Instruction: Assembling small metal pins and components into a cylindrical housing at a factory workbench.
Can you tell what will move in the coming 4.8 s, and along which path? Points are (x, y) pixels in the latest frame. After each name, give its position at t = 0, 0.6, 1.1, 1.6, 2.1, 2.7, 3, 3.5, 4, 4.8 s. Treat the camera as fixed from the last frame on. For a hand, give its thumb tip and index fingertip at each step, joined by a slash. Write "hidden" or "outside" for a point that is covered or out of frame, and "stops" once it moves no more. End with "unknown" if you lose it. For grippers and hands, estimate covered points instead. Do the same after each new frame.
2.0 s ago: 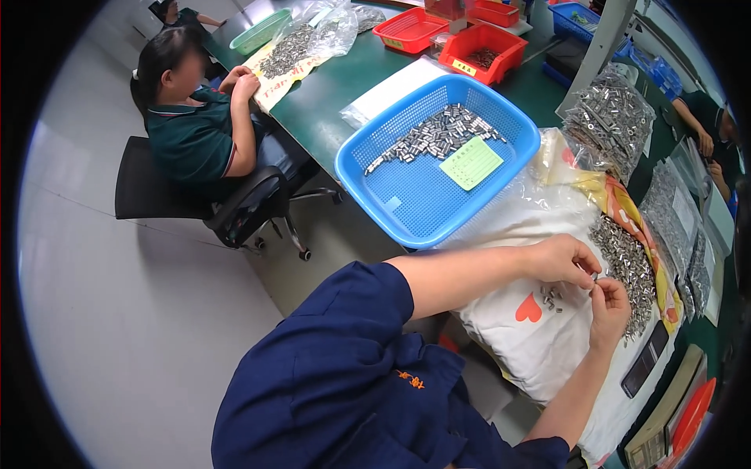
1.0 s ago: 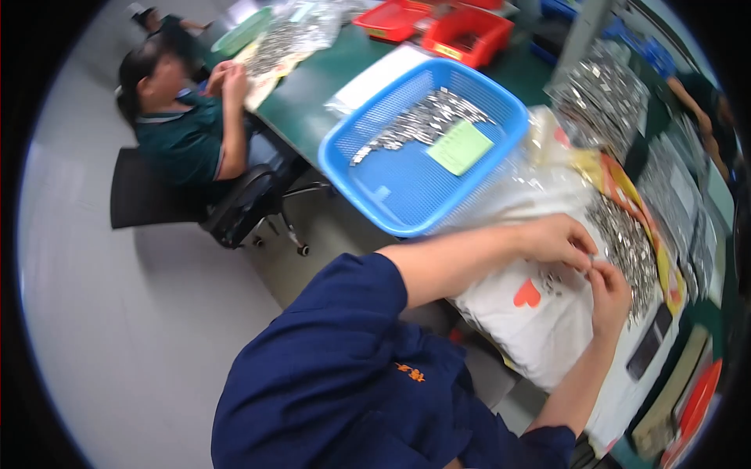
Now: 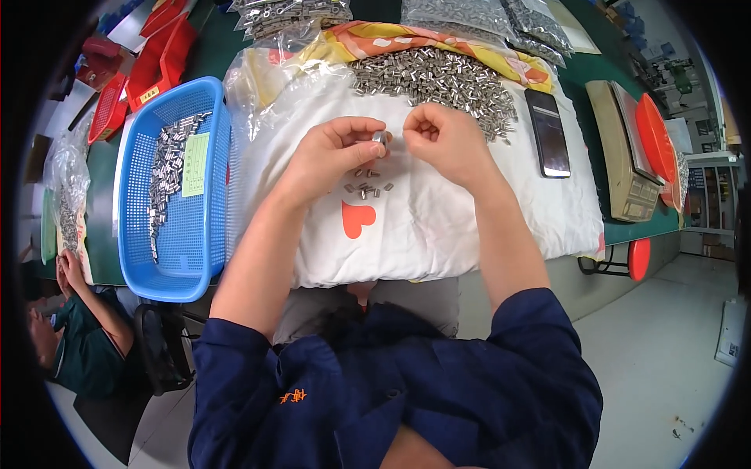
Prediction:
round silver metal housing: (380, 138) (372, 128) (374, 147) (379, 145) (375, 132) (375, 141) (367, 154) (372, 142) (363, 140) (355, 150)
left hand: (376, 147)/(381, 129) (372, 140)/(372, 120) (372, 157)/(379, 136) (375, 156)/(381, 136) (374, 143)/(375, 123) (371, 150)/(376, 131) (367, 160)/(372, 139) (368, 150)/(371, 131) (361, 149)/(365, 127) (347, 157)/(351, 138)
right hand: (410, 138)/(411, 134) (388, 140)/(389, 131) (443, 127)/(445, 121) (419, 140)/(422, 135) (393, 145)/(390, 137) (445, 130)/(446, 125) (431, 141)/(435, 140) (416, 143)/(417, 140) (385, 148)/(381, 139) (377, 137)/(380, 130)

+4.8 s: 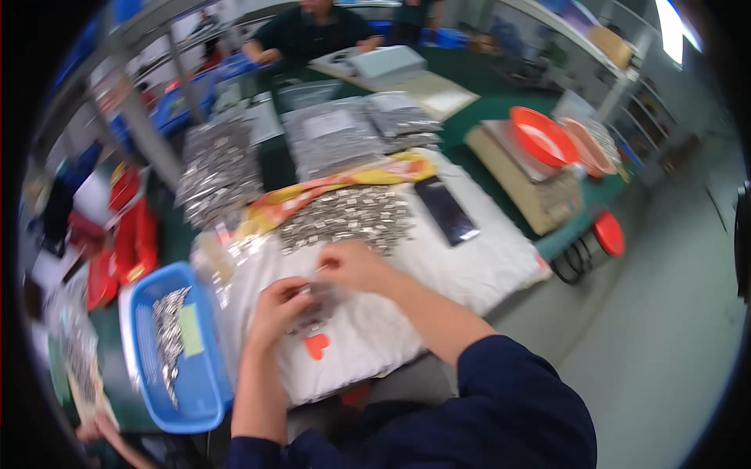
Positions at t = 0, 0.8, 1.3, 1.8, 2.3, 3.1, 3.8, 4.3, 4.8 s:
round silver metal housing: (312, 291) (329, 285) (329, 289) (318, 287) (311, 282) (315, 292) (325, 288) (310, 282) (305, 280)
left hand: (308, 297)/(307, 282) (330, 293)/(332, 277) (329, 297)/(329, 281) (316, 293)/(317, 278) (309, 287)/(308, 269) (314, 296)/(315, 279) (325, 296)/(326, 281) (306, 288)/(306, 272) (301, 284)/(302, 268)
right hand: (323, 277)/(325, 270) (373, 254)/(371, 253) (360, 256)/(353, 253) (341, 271)/(338, 267) (324, 281)/(321, 276) (328, 294)/(328, 287) (371, 247)/(372, 246) (342, 268)/(344, 266) (323, 280)/(320, 275)

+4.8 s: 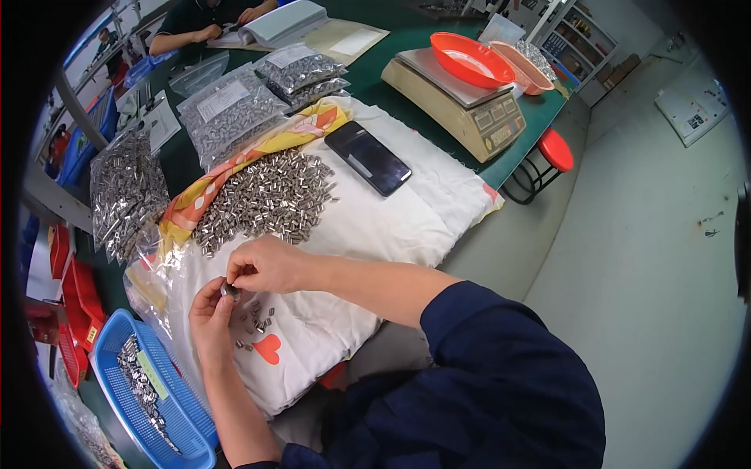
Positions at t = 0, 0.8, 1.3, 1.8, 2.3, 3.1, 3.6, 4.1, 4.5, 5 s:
round silver metal housing: (228, 290) (238, 280) (238, 290) (246, 288) (245, 285) (235, 277) (237, 279) (245, 285) (246, 282) (236, 280)
left hand: (225, 296)/(220, 278) (241, 288)/(232, 271) (238, 297)/(234, 278) (247, 296)/(241, 277) (248, 294)/(242, 275) (237, 287)/(233, 270) (240, 288)/(234, 271) (248, 293)/(242, 276) (249, 292)/(242, 274) (238, 288)/(232, 270)
right hand: (241, 285)/(236, 281) (248, 281)/(245, 277) (256, 241)/(256, 236) (288, 232)/(286, 228) (275, 234)/(279, 232) (248, 279)/(245, 273) (249, 280)/(244, 276) (279, 234)/(280, 228) (275, 249)/(276, 243) (248, 279)/(244, 275)

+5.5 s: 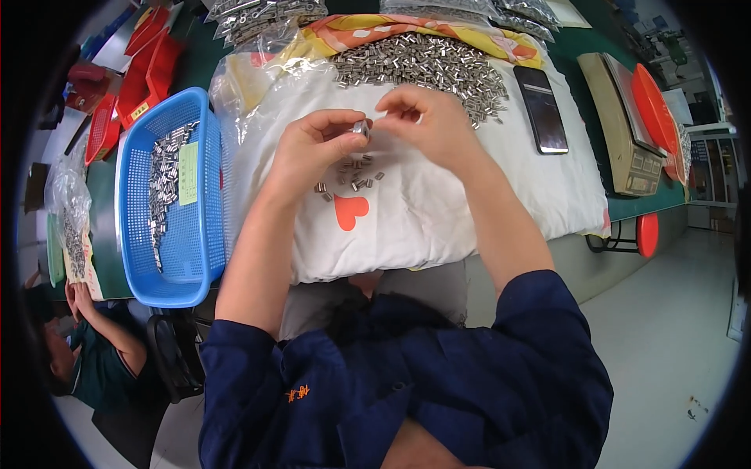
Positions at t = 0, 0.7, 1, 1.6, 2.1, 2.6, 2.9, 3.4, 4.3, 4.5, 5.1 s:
round silver metal housing: (360, 128) (367, 127) (368, 125) (370, 121) (369, 125) (372, 128) (366, 124) (365, 119) (386, 153) (387, 162) (380, 149)
left hand: (361, 137)/(362, 117) (363, 135)/(367, 118) (362, 132)/(366, 116) (367, 133)/(367, 114) (365, 134)/(368, 116) (367, 139)/(370, 120) (364, 134)/(366, 115) (364, 131)/(365, 112) (383, 167)/(387, 149) (386, 174)/(389, 156) (373, 160)/(381, 143)
right hand: (390, 119)/(390, 108) (415, 116)/(415, 115) (407, 123)/(408, 116) (383, 129)/(384, 123) (391, 122)/(392, 113) (429, 121)/(432, 119) (387, 130)/(384, 125) (381, 130)/(382, 122) (435, 121)/(438, 113) (416, 102)/(418, 100) (387, 94)/(390, 94)

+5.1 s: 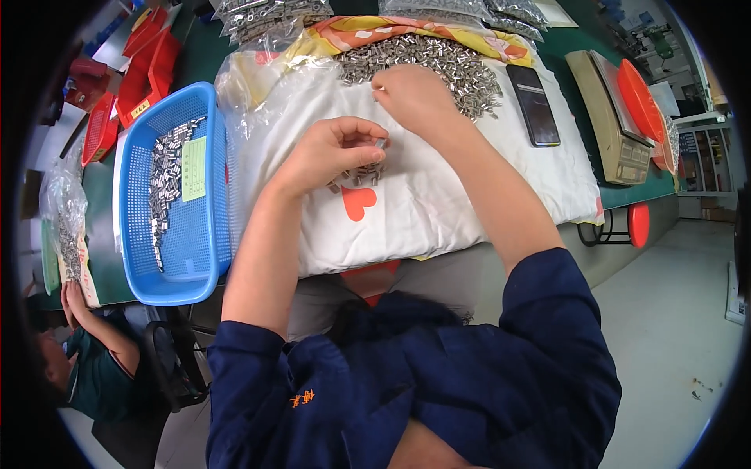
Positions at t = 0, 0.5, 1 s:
round silver metal housing: (381, 144) (371, 132) (360, 113)
left hand: (376, 154)/(382, 138) (369, 139)/(375, 124) (350, 118)/(354, 101)
right hand: (385, 92)/(388, 92) (387, 110)/(385, 104) (373, 117)/(370, 111)

